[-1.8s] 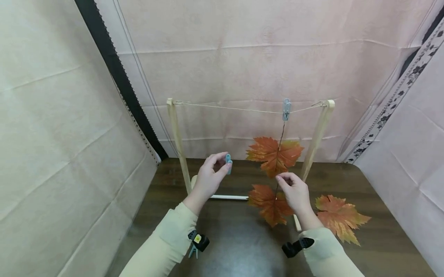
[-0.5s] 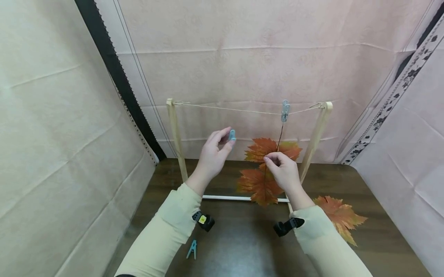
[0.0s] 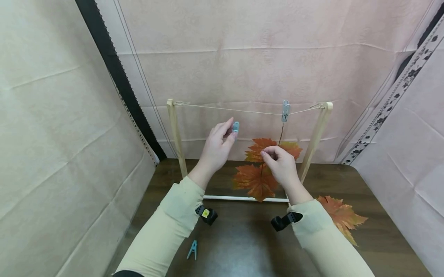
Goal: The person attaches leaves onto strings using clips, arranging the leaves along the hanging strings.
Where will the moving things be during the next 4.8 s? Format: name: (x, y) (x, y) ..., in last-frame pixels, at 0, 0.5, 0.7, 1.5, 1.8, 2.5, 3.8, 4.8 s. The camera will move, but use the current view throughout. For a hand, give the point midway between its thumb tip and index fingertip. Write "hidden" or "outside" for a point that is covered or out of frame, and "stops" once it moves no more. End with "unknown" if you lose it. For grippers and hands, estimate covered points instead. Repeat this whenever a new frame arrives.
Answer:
orange maple leaf: (258, 180) (250, 172) (249, 169) (250, 166) (245, 164) (241, 160) (241, 156) (241, 155)
blue clothespin: (236, 128) (244, 118) (245, 113) (244, 103) (244, 101) (246, 102) (248, 107) (248, 109)
left hand: (234, 124) (244, 115) (244, 111) (244, 96) (244, 95) (245, 91) (250, 98) (250, 101)
right hand: (260, 152) (253, 145) (252, 142) (251, 135) (248, 133) (244, 128) (244, 123) (243, 123)

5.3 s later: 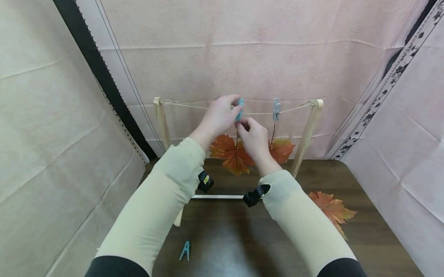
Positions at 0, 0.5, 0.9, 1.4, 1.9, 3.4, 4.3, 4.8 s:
left hand: (241, 101) (239, 100) (243, 100) (241, 100) (235, 99) (227, 136) (219, 157) (218, 168)
right hand: (235, 123) (234, 126) (234, 127) (236, 127) (242, 127) (268, 141) (283, 158) (289, 164)

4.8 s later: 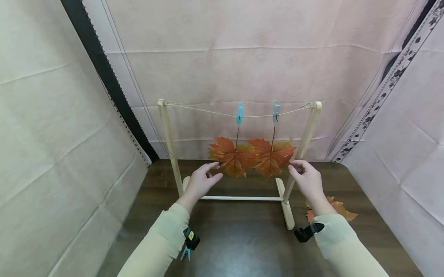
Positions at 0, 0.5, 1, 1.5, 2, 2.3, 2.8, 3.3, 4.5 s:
blue clothespin: (186, 253) (186, 253) (186, 253) (186, 253) (186, 253) (186, 253) (186, 253) (188, 250) (190, 240)
left hand: (220, 168) (212, 179) (207, 191) (202, 200) (197, 212) (193, 219) (191, 233) (189, 239) (195, 239)
right hand: (289, 165) (290, 172) (289, 180) (291, 188) (293, 193) (294, 194) (295, 196) stops

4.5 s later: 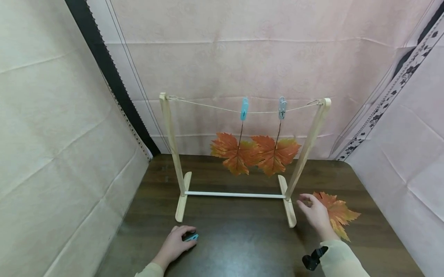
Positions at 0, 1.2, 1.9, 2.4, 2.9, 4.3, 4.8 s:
orange maple leaf: (337, 212) (337, 212) (337, 212) (337, 212) (337, 212) (333, 217) (326, 215)
blue clothespin: (191, 238) (192, 236) (190, 235) (192, 233) (193, 228) (196, 219) (196, 205)
left hand: (195, 235) (188, 236) (189, 236) (189, 233) (190, 228) (192, 220) (192, 205)
right hand: (297, 198) (296, 198) (296, 202) (296, 204) (296, 204) (293, 206) (292, 195)

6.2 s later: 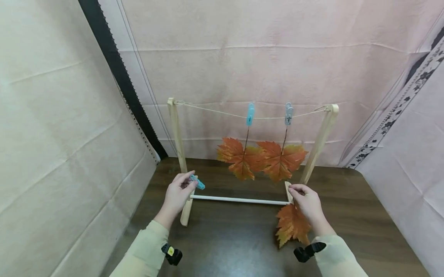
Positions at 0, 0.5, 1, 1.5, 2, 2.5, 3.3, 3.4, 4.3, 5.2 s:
orange maple leaf: (293, 224) (283, 219) (273, 214) (257, 209) (243, 204) (234, 196) (230, 181) (229, 180) (215, 172) (208, 161)
blue clothespin: (198, 182) (199, 174) (198, 163) (201, 156) (202, 141) (203, 131) (206, 114) (208, 110) (207, 99) (206, 105)
left hand: (195, 176) (195, 171) (197, 158) (201, 153) (204, 138) (204, 127) (207, 107) (209, 105) (210, 92) (209, 95)
right hand: (288, 187) (280, 187) (271, 185) (258, 181) (246, 177) (238, 168) (234, 153) (232, 152) (218, 140) (208, 127)

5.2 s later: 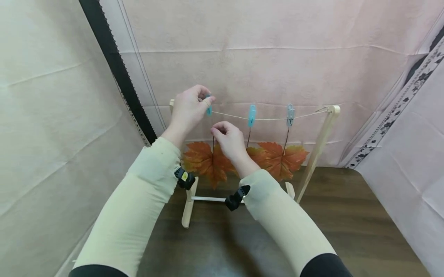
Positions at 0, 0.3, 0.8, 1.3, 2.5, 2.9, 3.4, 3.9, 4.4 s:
left hand: (211, 96) (212, 95) (214, 96) (214, 97) (215, 101) (214, 101) (215, 98) (214, 98) (214, 113)
right hand: (210, 128) (210, 124) (209, 122) (207, 121) (209, 125) (211, 127) (215, 127) (221, 132) (233, 135)

